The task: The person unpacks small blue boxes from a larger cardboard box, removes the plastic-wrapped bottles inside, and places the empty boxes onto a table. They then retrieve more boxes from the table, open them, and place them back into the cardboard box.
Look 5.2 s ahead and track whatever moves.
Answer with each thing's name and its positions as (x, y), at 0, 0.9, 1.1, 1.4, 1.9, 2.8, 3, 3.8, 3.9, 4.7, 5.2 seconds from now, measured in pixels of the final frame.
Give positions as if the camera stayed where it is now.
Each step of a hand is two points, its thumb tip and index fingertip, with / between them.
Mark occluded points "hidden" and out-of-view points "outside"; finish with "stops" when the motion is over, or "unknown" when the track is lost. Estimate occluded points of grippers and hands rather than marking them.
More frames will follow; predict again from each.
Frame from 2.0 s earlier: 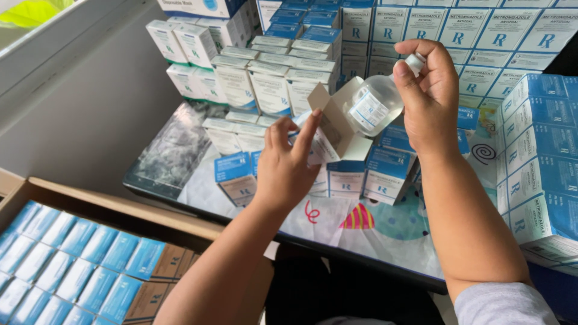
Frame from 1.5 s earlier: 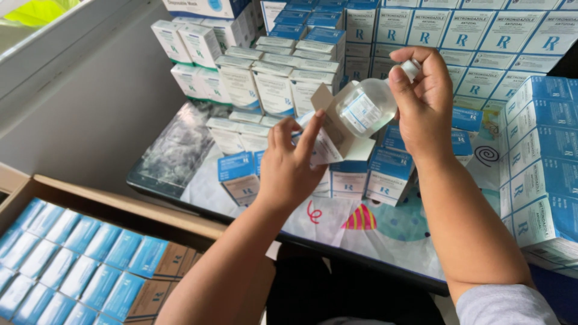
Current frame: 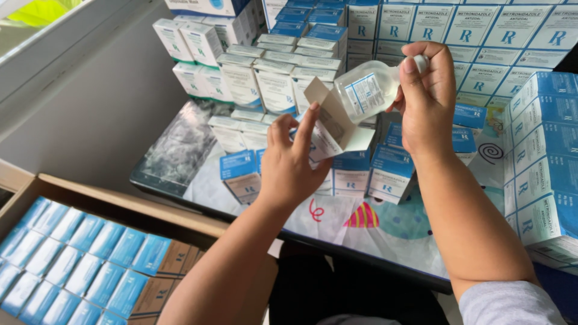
blue and white medicine box: (325, 134) (324, 134) (314, 130) (312, 128) (315, 125) (323, 126) (325, 128) (310, 133) (282, 160) outside (209, 284)
clear plastic bottle with label: (372, 88) (371, 92) (334, 113) (320, 117) (315, 110) hidden hidden hidden hidden hidden hidden
left hand: (327, 160)/(314, 104) (324, 160)/(312, 105) (328, 158)/(301, 102) (334, 152)/(291, 103) (336, 152)/(278, 107) (327, 143)/(296, 104) (317, 132)/(306, 101) (308, 161)/(298, 119) (281, 188)/(262, 131) outside/(110, 313) outside
right hand: (407, 60)/(408, 56) (410, 63)/(403, 58) (346, 100)/(356, 86) (339, 113)/(336, 101) (337, 118)/(348, 90) (335, 122)/(335, 100) (333, 113)/(335, 105) (321, 159)/(318, 128) (298, 178)/(298, 157) outside (220, 279)/(204, 274)

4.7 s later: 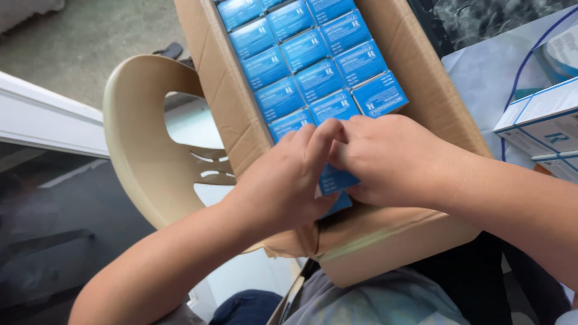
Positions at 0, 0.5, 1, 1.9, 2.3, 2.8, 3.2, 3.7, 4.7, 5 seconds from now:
blue and white medicine box: (337, 177) (390, 171) (362, 188) (370, 194) (375, 196) (370, 184) (368, 184) (365, 190) hidden hidden
left hand: (334, 198)/(339, 127) (317, 197)/(324, 178) (311, 196)/(311, 190) (316, 196)/(317, 186) (321, 195)/(320, 185) (323, 193)/(323, 184) (323, 190)/(323, 182) (324, 192)/(325, 181) outside outside
right hand: (352, 194)/(331, 159) (407, 180)/(396, 158) (382, 195)/(366, 174) (396, 171)/(398, 162) (369, 176)/(373, 154) (371, 187)/(397, 170) (361, 176)/(376, 183) (350, 174)/(370, 173) outside outside

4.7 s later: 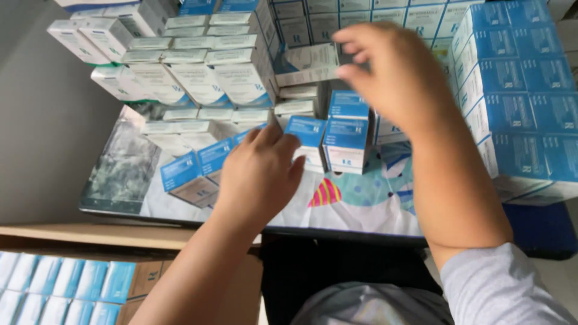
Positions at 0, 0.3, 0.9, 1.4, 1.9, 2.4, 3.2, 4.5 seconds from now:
blue and white medicine box: hidden (398, 70) (383, 74) (381, 68) (377, 66) (394, 10) (333, 60) (337, 78)
left hand: (300, 161)/(295, 151) (357, 110)/(360, 91) (388, 94)/(365, 57) (379, 90)/(363, 54) (371, 85)/(351, 49) (386, 78)/(355, 14) (318, 97)/(321, 33) (331, 105)/(317, 52)
right hand: (337, 78)/(337, 42) (410, 68)/(418, 28) (389, 61)/(400, 52) (380, 78)/(378, 49) (380, 81)/(380, 36) (396, 13)/outside (367, 68)/(355, 17) (349, 77)/(346, 33)

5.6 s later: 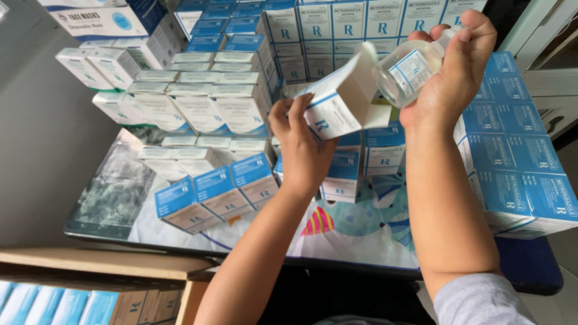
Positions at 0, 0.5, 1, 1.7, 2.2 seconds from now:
blue and white medicine box: (336, 107) (328, 116) (328, 113) (327, 110) (322, 110)
clear plastic bottle with label: (411, 70) (410, 63) (399, 63) (383, 77) (337, 93)
left hand: (334, 137)/(307, 98) (333, 132)/(293, 107) (323, 130)/(296, 98) (333, 131)/(297, 101) (341, 130)/(294, 106)
right hand: (464, 33)/(462, 20) (435, 48)/(415, 39) (444, 40)/(462, 28) (423, 55)/(448, 46) (347, 86)/(365, 67)

